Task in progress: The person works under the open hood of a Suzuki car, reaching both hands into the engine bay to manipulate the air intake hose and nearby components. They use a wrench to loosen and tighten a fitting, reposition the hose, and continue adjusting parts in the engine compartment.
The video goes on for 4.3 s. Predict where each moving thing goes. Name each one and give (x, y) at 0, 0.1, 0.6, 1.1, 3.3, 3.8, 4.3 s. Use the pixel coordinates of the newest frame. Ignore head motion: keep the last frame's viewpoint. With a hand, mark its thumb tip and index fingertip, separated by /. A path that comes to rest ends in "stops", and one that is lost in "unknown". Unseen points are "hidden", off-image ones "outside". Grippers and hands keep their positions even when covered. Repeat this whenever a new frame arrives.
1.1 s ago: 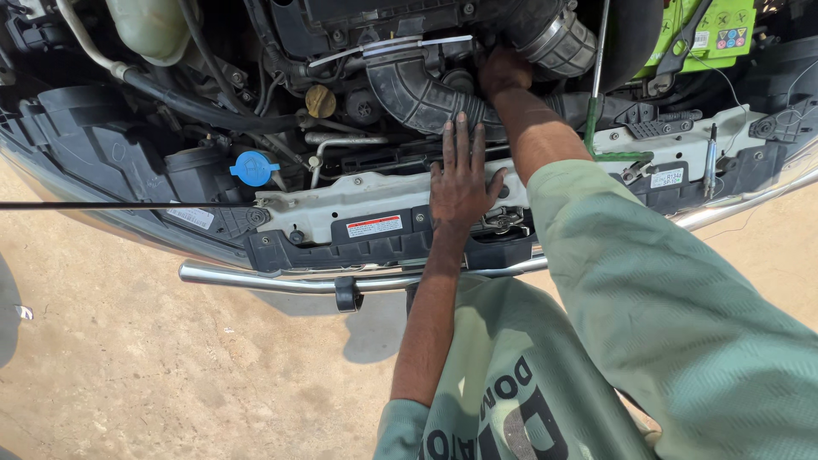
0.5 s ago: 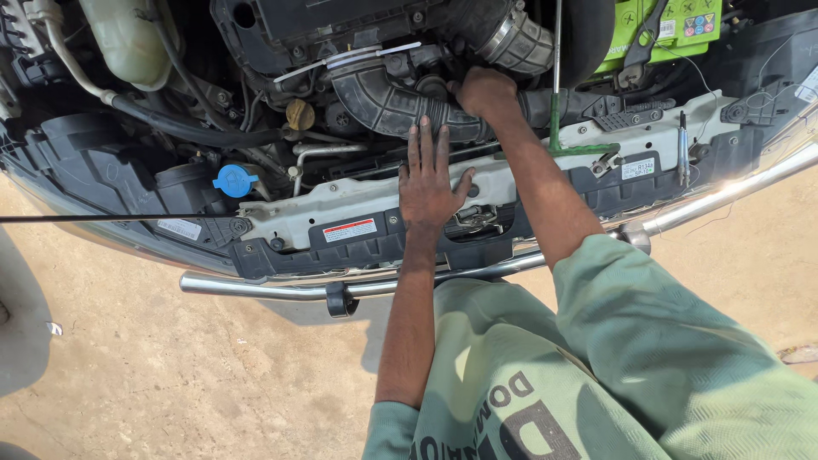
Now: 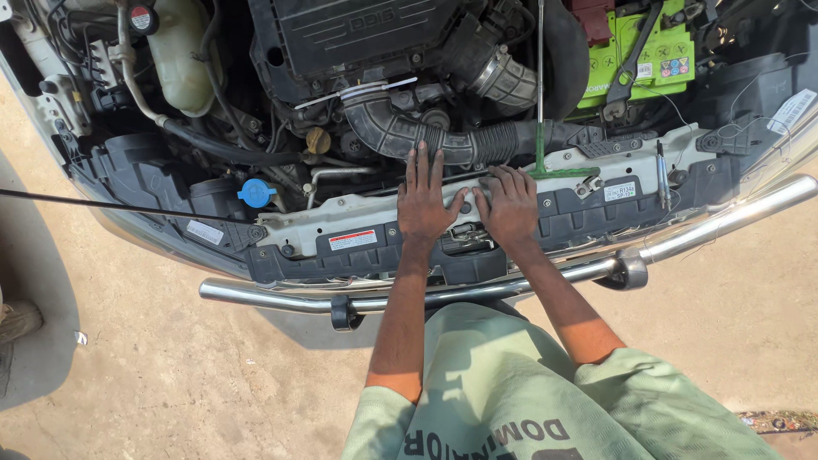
left hand: (465, 190)/(438, 152) (466, 187)/(438, 151) (465, 186)/(439, 157) (459, 176)/(441, 166) (485, 275)/(478, 260) (476, 235)/(462, 216) (468, 212)/(458, 201)

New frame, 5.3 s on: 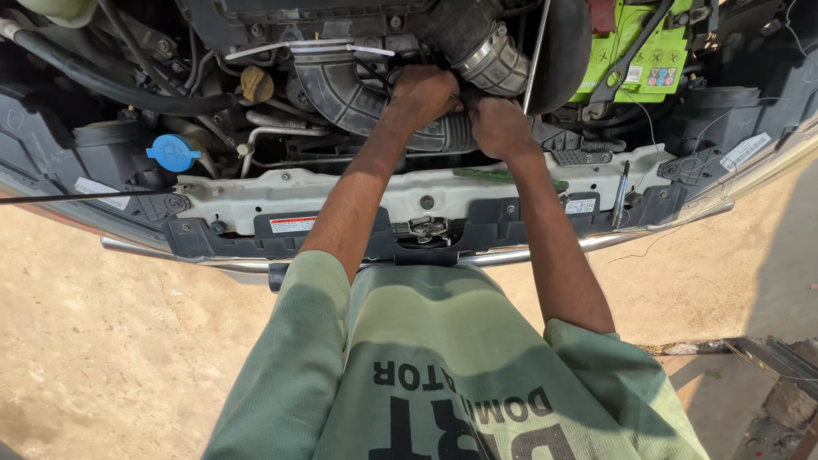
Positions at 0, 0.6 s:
right hand: (472, 110)/(470, 109) (461, 139)/(477, 131)

